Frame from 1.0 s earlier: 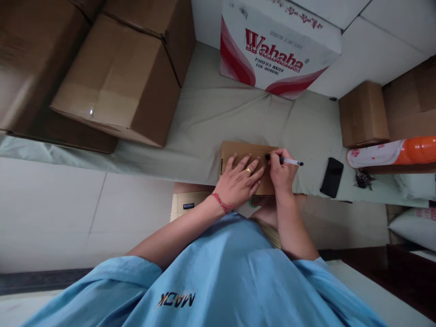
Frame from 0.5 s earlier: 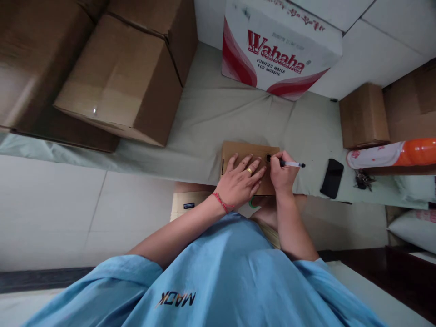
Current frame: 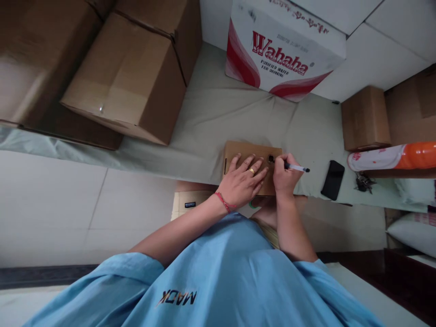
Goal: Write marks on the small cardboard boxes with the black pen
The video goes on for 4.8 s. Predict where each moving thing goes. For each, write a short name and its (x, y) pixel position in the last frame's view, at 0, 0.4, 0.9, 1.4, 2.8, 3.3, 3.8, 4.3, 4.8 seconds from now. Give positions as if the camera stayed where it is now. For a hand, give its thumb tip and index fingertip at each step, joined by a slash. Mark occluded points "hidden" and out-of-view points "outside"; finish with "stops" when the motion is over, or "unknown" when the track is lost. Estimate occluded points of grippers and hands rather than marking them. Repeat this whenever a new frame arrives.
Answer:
black and white pen: (293, 166) (293, 163) (293, 164) (294, 163) (295, 166) (294, 168) (302, 174) (301, 167) (301, 167)
right hand: (281, 159)/(277, 163) (281, 154)/(277, 157) (282, 155)/(278, 158) (283, 157)/(279, 159) (286, 159)/(282, 162) (284, 158)/(280, 160) (300, 171)/(302, 165) (325, 180)/(342, 185) (319, 181)/(336, 187)

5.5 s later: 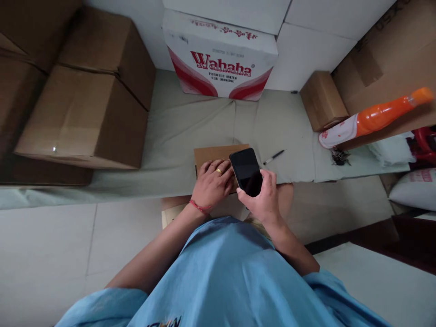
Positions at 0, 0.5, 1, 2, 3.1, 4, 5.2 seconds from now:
flat small cardboard box: (221, 167) (218, 168) (217, 169) (222, 169) (213, 177) hidden outside
black smartphone: (247, 172) (243, 172) (241, 171) (321, 161) stops
left hand: (232, 176)/(236, 169) (232, 177)/(235, 171) (230, 180)/(235, 171) (233, 177)/(237, 169) (196, 184)/(184, 169) unknown
right hand: (240, 188)/(257, 170) (236, 186)/(254, 170) (234, 185)/(253, 170) (312, 160)/(328, 160) (241, 189)/(240, 174) (264, 191)/(261, 191) (326, 99)/(354, 95)

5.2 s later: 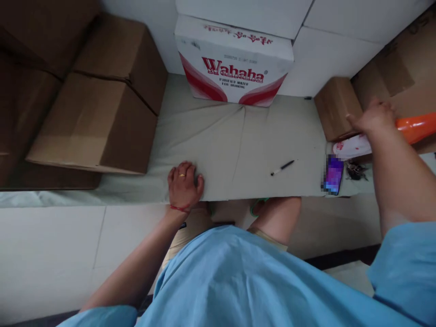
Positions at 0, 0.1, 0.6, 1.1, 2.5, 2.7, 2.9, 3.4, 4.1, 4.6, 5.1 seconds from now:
long narrow taped cardboard box: (339, 107) (338, 107) (322, 115) (297, 128) (244, 168) (244, 168) (244, 168) (244, 168) (249, 172) (254, 182) (262, 191)
left hand: (200, 176)/(198, 166) (200, 176)/(198, 166) (200, 177)/(199, 168) (198, 176)/(199, 170) (255, 242)/(266, 206) (264, 269)/(281, 224) (264, 262)/(274, 215) (244, 208)/(249, 183) (229, 176)/(207, 154) (229, 210)/(221, 190) (196, 201)/(208, 186)

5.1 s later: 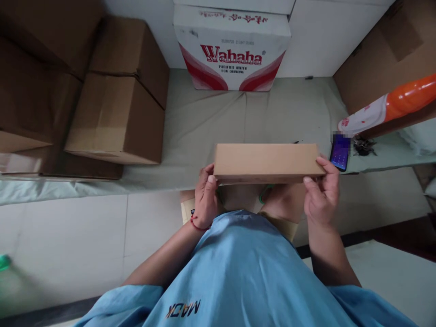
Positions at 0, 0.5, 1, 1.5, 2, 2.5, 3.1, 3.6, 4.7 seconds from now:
black and white pen: (296, 142) (296, 142) (296, 142) (296, 142) (296, 142) (296, 142) (296, 142) (296, 142) (343, 115)
long narrow taped cardboard box: (268, 163) (256, 170) (261, 161) (271, 180) (257, 162) (252, 166) (247, 171) (245, 155) (259, 150)
left hand: (209, 176)/(218, 166) (207, 170)/(208, 172) (221, 187)/(208, 169) (241, 206)/(250, 200) (210, 177)/(204, 165) unknown
right hand: (304, 179)/(319, 160) (289, 197)/(311, 172) (326, 175)/(319, 166) (295, 184)/(299, 180) (292, 194)/(308, 173) unknown

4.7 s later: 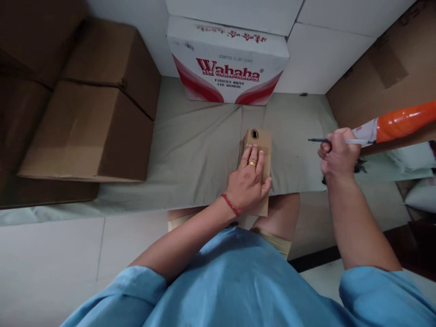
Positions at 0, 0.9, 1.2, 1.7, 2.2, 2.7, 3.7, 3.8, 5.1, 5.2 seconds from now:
black and white pen: (341, 141) (279, 121) (278, 121) (277, 121) (281, 121) (281, 122) (277, 123) stops
right hand: (323, 135)/(329, 140) (263, 116)/(257, 126) (265, 116)/(258, 126) (264, 116)/(258, 125) (268, 117)/(263, 127) (269, 120)/(265, 129) (263, 118)/(259, 127) (263, 118)/(260, 127) (263, 121)/(260, 130) (263, 122)/(261, 132)

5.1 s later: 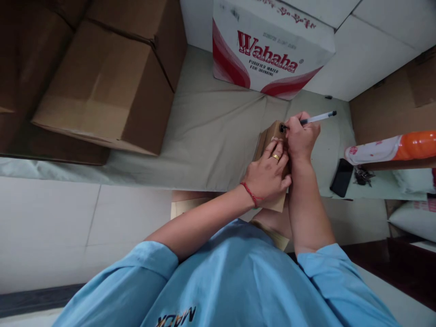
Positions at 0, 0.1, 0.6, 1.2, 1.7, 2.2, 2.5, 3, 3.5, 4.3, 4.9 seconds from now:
black and white pen: (311, 120) (309, 119) (311, 121) (326, 126) (308, 165) stops
long narrow taped cardboard box: (272, 165) (272, 165) (272, 165) (272, 165) (270, 162) (257, 166) (264, 175) (268, 176) (273, 175) (267, 190) (277, 174)
black smartphone: (341, 178) (341, 178) (341, 178) (341, 178) (341, 178) (341, 178) (340, 177) (337, 180) (311, 172) (287, 162) (333, 179)
left hand: (288, 174)/(288, 150) (288, 174)/(287, 150) (287, 174)/(287, 149) (287, 174)/(286, 150) (280, 169)/(279, 149) (264, 174)/(259, 153) (268, 189)/(263, 172) (269, 215)/(284, 198) (281, 221)/(291, 196) (267, 210)/(268, 199) (264, 197)/(255, 204)
right hand: (293, 116)/(287, 125) (293, 118)/(288, 127) (295, 119)/(290, 129) (309, 120)/(303, 123) (304, 166)/(306, 154) (321, 183)/(323, 177) (325, 178)/(342, 185) (325, 183)/(342, 187) (304, 187)/(312, 169) (271, 177)/(298, 155) (319, 183)/(338, 185)

